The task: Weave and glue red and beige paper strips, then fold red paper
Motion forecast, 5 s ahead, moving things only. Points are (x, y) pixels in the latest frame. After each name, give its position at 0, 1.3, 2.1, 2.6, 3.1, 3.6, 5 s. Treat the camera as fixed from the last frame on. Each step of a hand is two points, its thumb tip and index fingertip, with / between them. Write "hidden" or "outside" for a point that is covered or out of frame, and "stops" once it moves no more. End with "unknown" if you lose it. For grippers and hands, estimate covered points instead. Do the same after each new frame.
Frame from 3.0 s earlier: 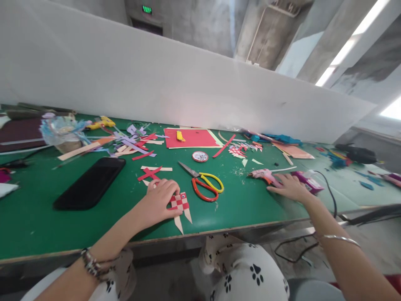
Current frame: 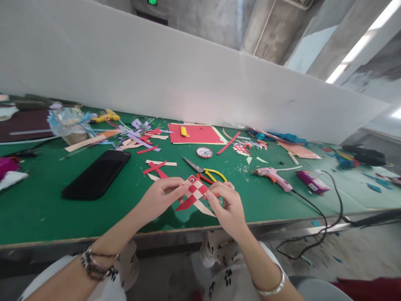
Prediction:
woven red and beige paper fish: (195, 189) (192, 188) (189, 189) (191, 189) (188, 189) (189, 189) (194, 198)
left hand: (190, 186)/(190, 196) (186, 182)/(182, 187) (197, 192)/(188, 205) (197, 191)/(191, 204) (196, 191)/(189, 199) (195, 189)/(191, 199) (197, 199)/(194, 206)

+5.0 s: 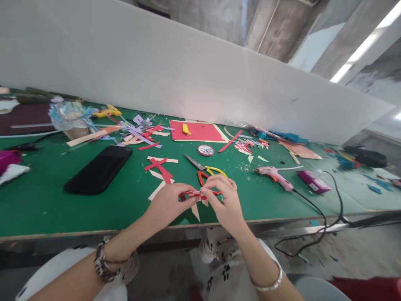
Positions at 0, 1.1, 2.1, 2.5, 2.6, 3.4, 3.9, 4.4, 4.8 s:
woven red and beige paper fish: (195, 195) (194, 179) (195, 172) (186, 165) (175, 156) (197, 170) (229, 145) (238, 146) (236, 148)
left hand: (199, 196)/(194, 203) (185, 175)/(184, 194) (196, 182)/(196, 190) (185, 172)/(182, 184) (173, 162)/(173, 175) (196, 177)/(190, 191) (194, 185)/(196, 190) (195, 189)/(197, 196) (188, 196)/(190, 197)
right hand: (205, 188)/(202, 195) (206, 183)/(203, 190) (206, 178)/(206, 183) (209, 177)/(208, 185) (217, 173)/(213, 181) (209, 173)/(208, 180) (232, 148)/(235, 148) (240, 143)/(243, 141) (199, 154)/(197, 154)

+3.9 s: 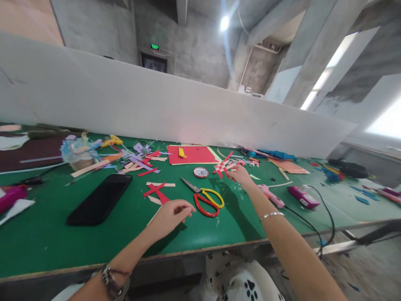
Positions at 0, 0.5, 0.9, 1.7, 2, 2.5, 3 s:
woven red and beige paper fish: (222, 167) (231, 167) stops
left hand: (192, 208)/(194, 213) (193, 212)/(195, 219) (187, 220)/(189, 221) (167, 203)/(169, 192) (166, 198)/(168, 188) (159, 183)/(157, 179) (158, 184)/(158, 180)
right hand: (225, 170)/(228, 169) (233, 164)/(235, 162) (196, 177)/(194, 177) (182, 185)/(177, 184) (191, 209)/(185, 208) (182, 174)/(179, 170) (181, 166)/(183, 161)

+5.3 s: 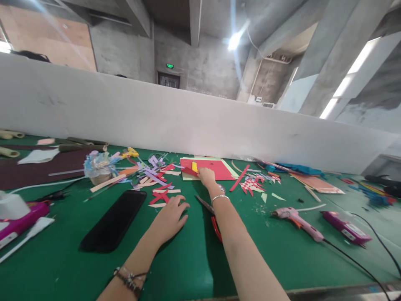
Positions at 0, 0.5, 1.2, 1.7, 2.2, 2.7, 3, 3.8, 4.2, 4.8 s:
red paper sheet: (206, 169) (206, 170) (199, 161) (178, 151) (132, 159) (75, 148) (94, 128) (128, 147) (127, 147) (139, 148)
left hand: (185, 214)/(189, 210) (185, 214)/(189, 210) (186, 213)/(189, 210) (174, 186)/(145, 167) (125, 176)/(116, 170) (103, 181)/(73, 162) (114, 179)/(85, 156) (122, 178)/(108, 160) (123, 178)/(108, 159) (130, 179)/(117, 158)
right hand: (197, 176)/(199, 173) (197, 176)/(199, 173) (207, 147)/(204, 148) (216, 135)/(216, 138) (201, 177)/(202, 170) (197, 180)/(199, 175) (201, 172)/(200, 170) (190, 177)/(194, 175) (185, 177)/(195, 171) (196, 169)/(196, 172)

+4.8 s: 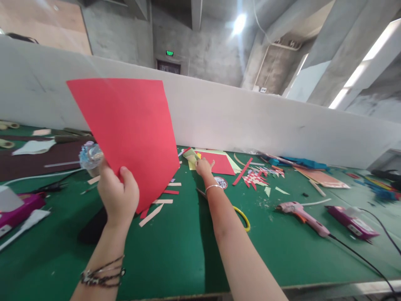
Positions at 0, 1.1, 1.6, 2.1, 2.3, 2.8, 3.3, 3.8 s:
red paper sheet: (132, 136) (115, 135) (118, 135) (121, 135) (122, 136) (126, 137) (129, 139) (130, 140)
left hand: (125, 171)/(109, 148) (120, 172)/(101, 149) (118, 171)/(102, 150) (118, 171)/(102, 152) (118, 171)/(102, 151) (116, 170)/(101, 153) stops
right hand: (197, 161)/(197, 164) (192, 160)/(191, 159) (183, 165)/(186, 166) (195, 158)/(193, 159) (194, 159)/(193, 160) (196, 157)/(197, 157) (196, 158)/(198, 160) (201, 148)/(200, 150)

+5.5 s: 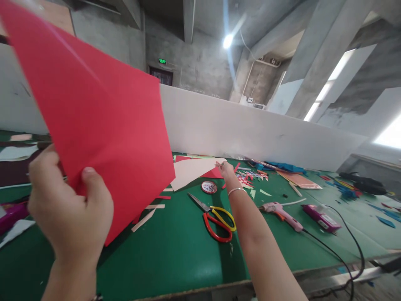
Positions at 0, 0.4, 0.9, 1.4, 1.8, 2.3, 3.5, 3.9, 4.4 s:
red paper sheet: (97, 130) (179, 191) (154, 223) (166, 218) (170, 194) (196, 226) (202, 273) (197, 282) (203, 285)
beige paper sheet: (193, 170) (199, 178) stops
scissors with red and yellow handles: (212, 214) (212, 214) (212, 214) (219, 216) (229, 215) (239, 218) stops
left hand: (96, 178)/(63, 137) (172, 205)/(194, 185) (176, 233)/(180, 227) (169, 213)/(167, 220) (156, 199)/(157, 190) (187, 213)/(189, 204) (202, 226)/(200, 227) (198, 222)/(184, 239) (197, 223)/(182, 241)
right hand: (218, 156)/(218, 158) (213, 195)/(212, 191) (222, 218)/(216, 213) (232, 223)/(225, 217) (236, 221)/(234, 217) (212, 235)/(213, 190) (216, 220)/(210, 213) (220, 215)/(213, 210) (226, 213)/(217, 213)

